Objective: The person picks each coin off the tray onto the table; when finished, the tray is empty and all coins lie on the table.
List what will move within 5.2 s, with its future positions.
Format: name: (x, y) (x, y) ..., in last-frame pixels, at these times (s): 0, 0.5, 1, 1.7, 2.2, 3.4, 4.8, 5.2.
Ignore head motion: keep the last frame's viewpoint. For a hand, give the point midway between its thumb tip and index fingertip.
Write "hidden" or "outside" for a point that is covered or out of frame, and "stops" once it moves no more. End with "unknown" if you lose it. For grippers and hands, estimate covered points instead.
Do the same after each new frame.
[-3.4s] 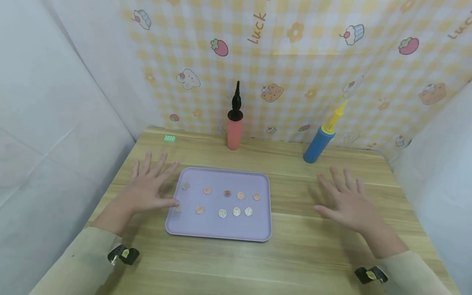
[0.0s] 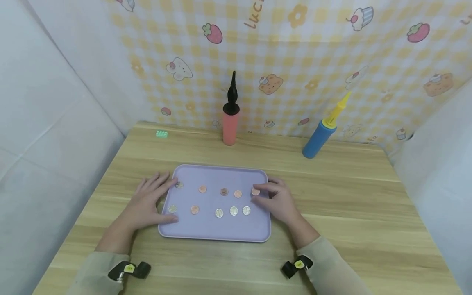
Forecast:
copper coin: (255, 192) (264, 184) (272, 182) (269, 185) stops
silver coin: (246, 211) (246, 211) (246, 211) (246, 211) (246, 211) (241, 209) (241, 208) (260, 202)
right hand: (251, 194) (259, 185) (267, 183) (266, 188) (267, 187) (234, 212) (236, 210) (253, 206)

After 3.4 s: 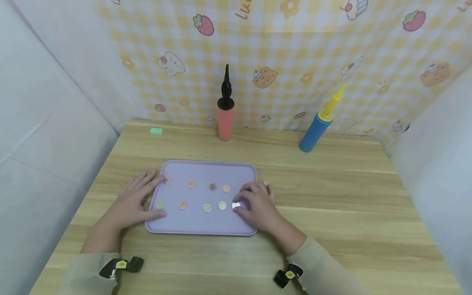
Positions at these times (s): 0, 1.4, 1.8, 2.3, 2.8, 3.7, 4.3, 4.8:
silver coin: (236, 205) (236, 204) (256, 198) (269, 203) stops
right hand: (230, 208) (232, 206) (250, 202) (264, 208) (263, 209) (242, 205) (218, 208) (220, 209)

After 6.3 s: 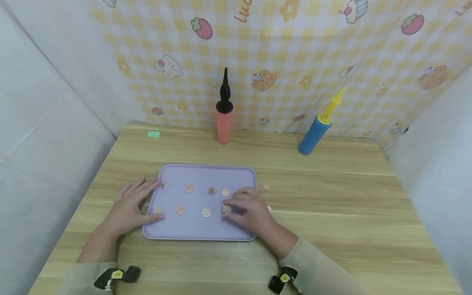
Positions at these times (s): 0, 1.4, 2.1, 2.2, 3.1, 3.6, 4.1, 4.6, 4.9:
silver coin: (226, 210) (281, 186) stops
right hand: (220, 212) (277, 187) (279, 186) (278, 187) (266, 183) (241, 186) (221, 191) (222, 194) (221, 198)

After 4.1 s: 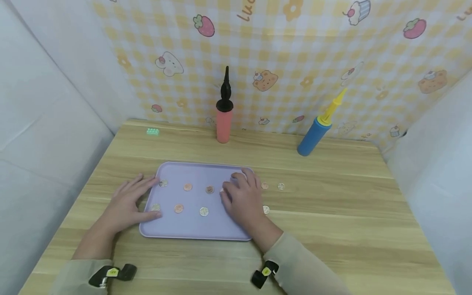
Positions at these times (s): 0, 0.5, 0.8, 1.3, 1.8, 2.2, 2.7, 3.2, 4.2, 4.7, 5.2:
copper coin: (222, 190) (224, 193) (223, 196) (222, 198) (221, 198) (221, 198) (222, 198) (224, 196) (225, 200) (237, 205) (259, 209)
right hand: (220, 190) (220, 194) (219, 197) (218, 199) (213, 203) (215, 199) (215, 198) (215, 196) (218, 203) (230, 209) (252, 212)

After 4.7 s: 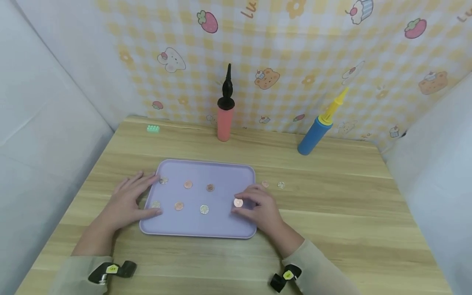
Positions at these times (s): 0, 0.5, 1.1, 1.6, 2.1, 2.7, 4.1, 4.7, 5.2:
copper coin: (238, 202) (260, 206) (281, 207) (281, 208) (282, 208) stops
right hand: (231, 206) (253, 210) (275, 210) (277, 211) (278, 211) (279, 209) (220, 201) (198, 209) (200, 213)

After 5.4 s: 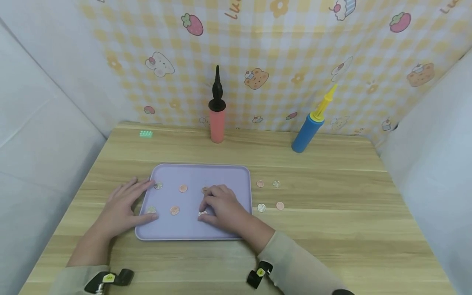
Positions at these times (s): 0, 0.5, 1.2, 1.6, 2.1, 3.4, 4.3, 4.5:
silver coin: (201, 213) (202, 213) (202, 212) (204, 207) (206, 200) (209, 208) (258, 193) (268, 189)
right hand: (196, 217) (194, 219) (195, 215) (192, 213) (199, 201) (202, 210) (252, 195) (262, 192)

